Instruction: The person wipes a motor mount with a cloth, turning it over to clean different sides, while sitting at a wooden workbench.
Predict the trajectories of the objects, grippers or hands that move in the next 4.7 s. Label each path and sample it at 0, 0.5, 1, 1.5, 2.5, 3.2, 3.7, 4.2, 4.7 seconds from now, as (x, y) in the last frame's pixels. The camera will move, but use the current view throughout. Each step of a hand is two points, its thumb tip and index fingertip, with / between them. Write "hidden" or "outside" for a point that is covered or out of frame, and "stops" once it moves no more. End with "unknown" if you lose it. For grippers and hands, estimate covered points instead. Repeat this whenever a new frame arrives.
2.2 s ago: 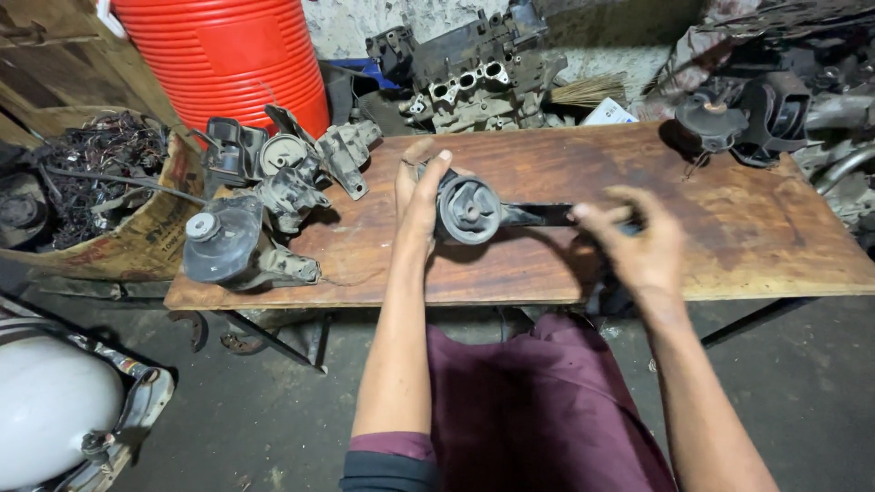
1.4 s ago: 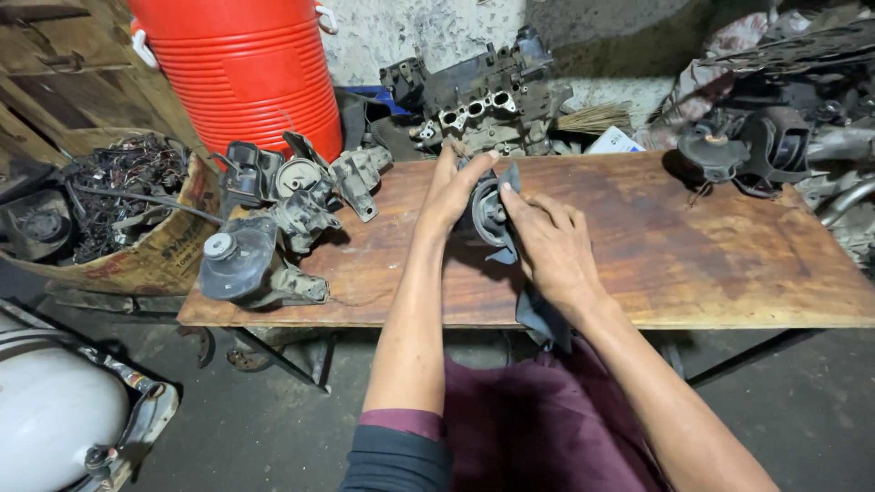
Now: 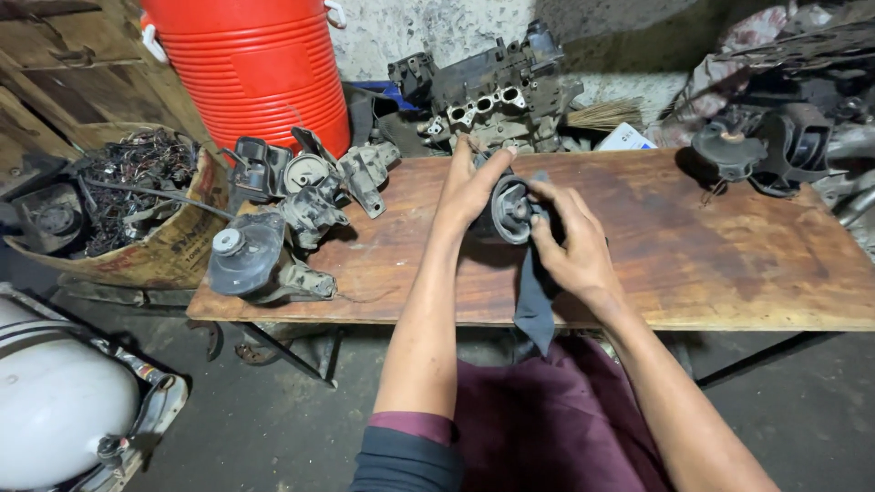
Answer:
black round motor mount with bracket: (507, 210) (508, 212) (508, 208) (496, 203) (512, 195) stops
dark grey cloth: (535, 290) (539, 271) (532, 283) (528, 303) (527, 275) (529, 288) (531, 292) (532, 293) (529, 258)
left hand: (522, 141)/(471, 128) (528, 145)/(475, 129) (528, 140)/(473, 128) (493, 141)/(445, 144) (517, 134)/(468, 124) (522, 133)/(468, 125) (531, 133)/(478, 122) stops
right hand: (536, 217)/(528, 182) (552, 203)/(551, 184) (541, 233)/(532, 199) (525, 231)/(522, 201) (537, 210)/(542, 190) (538, 232)/(529, 199) (545, 232)/(535, 213) (546, 223)/(534, 211) (541, 201)/(533, 175)

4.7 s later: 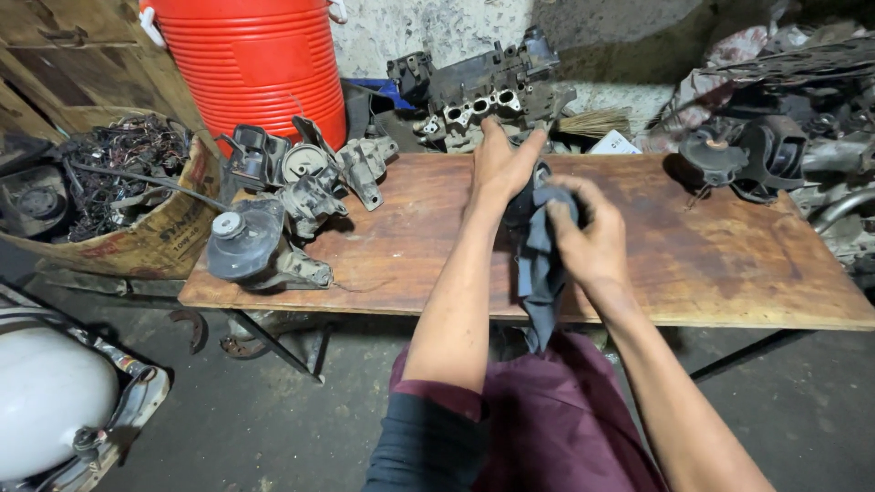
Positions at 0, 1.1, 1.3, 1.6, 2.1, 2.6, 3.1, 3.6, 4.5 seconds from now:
dark grey cloth: (541, 260) (528, 270) (532, 272) (538, 270) (532, 264) (527, 258) (535, 282) stops
right hand: (556, 203)/(549, 177) (545, 198)/(545, 185) (543, 212)/(535, 195) (549, 210)/(542, 189) (555, 181)/(559, 176) (547, 190)/(544, 175) (549, 214)/(541, 193) (551, 206)/(550, 194) (551, 196)/(542, 181)

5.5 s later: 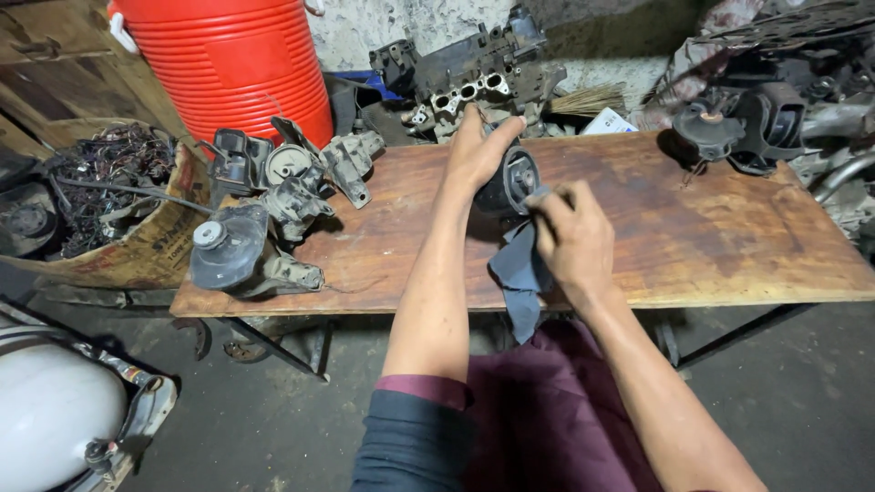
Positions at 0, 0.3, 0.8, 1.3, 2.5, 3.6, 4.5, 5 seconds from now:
black round motor mount with bracket: (509, 184) (506, 191) (506, 197) (508, 198) (523, 202) (537, 208) (552, 231) (550, 228)
dark grey cloth: (521, 269) (532, 252) (539, 259) (546, 259) (551, 266) (559, 281) stops
left hand: (529, 120)/(474, 106) (529, 124)/(480, 108) (528, 129)/(479, 113) (534, 132)/(484, 113) (513, 106)/(532, 135) (503, 119)/(531, 143) (527, 139)/(549, 160) (526, 134)/(556, 163)
right hand: (541, 211)/(532, 205) (550, 168)/(541, 152) (534, 179)/(528, 151) (533, 190)/(521, 171) (565, 193)/(550, 179) (560, 189)/(554, 175) (583, 216)/(606, 211) (581, 206)/(600, 205)

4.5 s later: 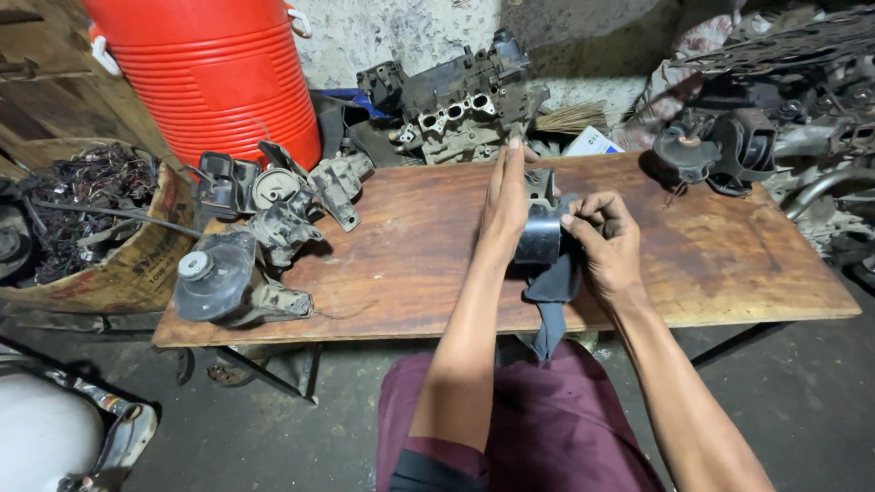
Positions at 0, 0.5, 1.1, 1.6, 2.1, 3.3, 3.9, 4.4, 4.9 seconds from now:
black round motor mount with bracket: (539, 230) (537, 227) (534, 218) (514, 213) (508, 213) (498, 215) (495, 212) (502, 207) (524, 218)
dark grey cloth: (554, 284) (550, 285) (544, 286) (512, 286) (551, 271) (525, 297) (520, 293) (512, 281) (574, 252)
left hand: (513, 142)/(534, 163) (513, 137)/(541, 165) (538, 127)/(561, 163) (555, 103)/(566, 147) (556, 123)/(561, 165) (514, 121)/(533, 159) (514, 119)/(532, 157) (517, 116)/(535, 156) (503, 131)/(527, 160)
right hand: (568, 215)/(589, 210) (566, 206)/(584, 205) (554, 242)/(578, 263) (520, 286)/(523, 262) (617, 206)/(631, 196) (529, 249)/(518, 235) (518, 256)/(510, 242) (516, 235)/(513, 224) (608, 153)/(621, 131)

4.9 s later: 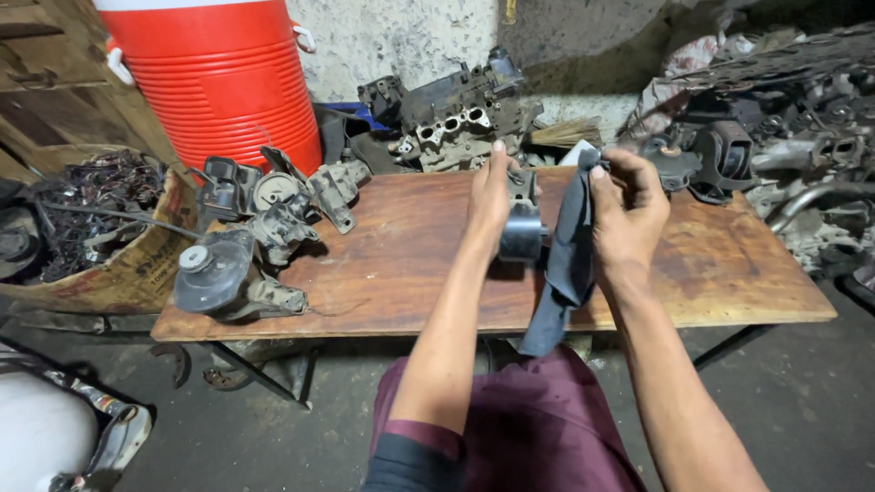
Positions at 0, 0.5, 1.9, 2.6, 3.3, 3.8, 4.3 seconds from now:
black round motor mount with bracket: (520, 227) (524, 214) (530, 231) (536, 228) (542, 223) (535, 215) (531, 212)
dark grey cloth: (566, 260) (545, 317) (550, 299) (554, 303) (552, 295) (549, 314) (546, 319)
left hand: (500, 146)/(523, 173) (506, 150)/(542, 174) (511, 158)/(540, 180) (516, 154)/(549, 176) (512, 152)/(547, 174) stops
right hand: (597, 167)/(609, 147) (519, 238)/(528, 210) (536, 217)/(545, 203) (552, 219)/(543, 209) (575, 238)/(570, 224) (530, 235)/(540, 198) (536, 221)/(531, 203)

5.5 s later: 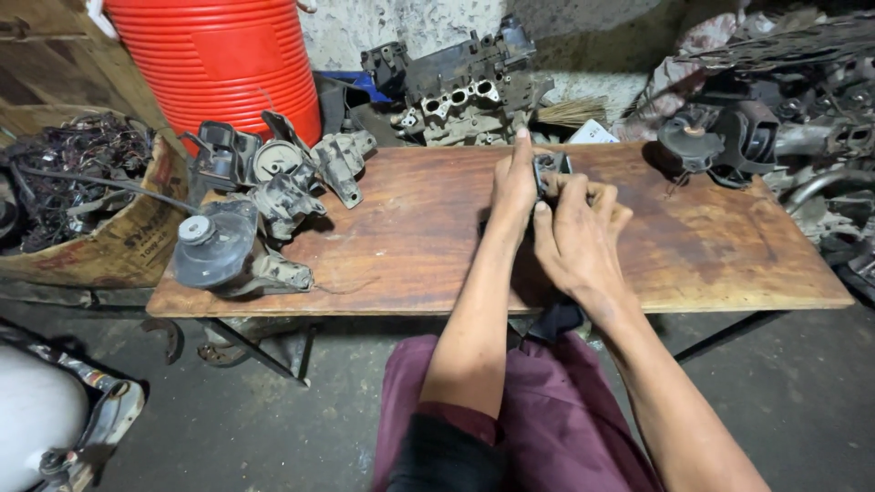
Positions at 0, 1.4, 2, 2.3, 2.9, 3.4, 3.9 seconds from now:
black round motor mount with bracket: (545, 191) (554, 200) (557, 199) (558, 200) (552, 195) (553, 198) (568, 208)
dark grey cloth: (555, 317) (569, 310) (565, 318) (562, 322) (561, 325) (563, 329) (571, 293)
right hand: (541, 211)/(551, 200) (551, 237)/(573, 215) (546, 236)/(575, 222) (549, 240)/(573, 232) (544, 240)/(569, 223) (536, 238)/(566, 220) (607, 248)/(611, 238)

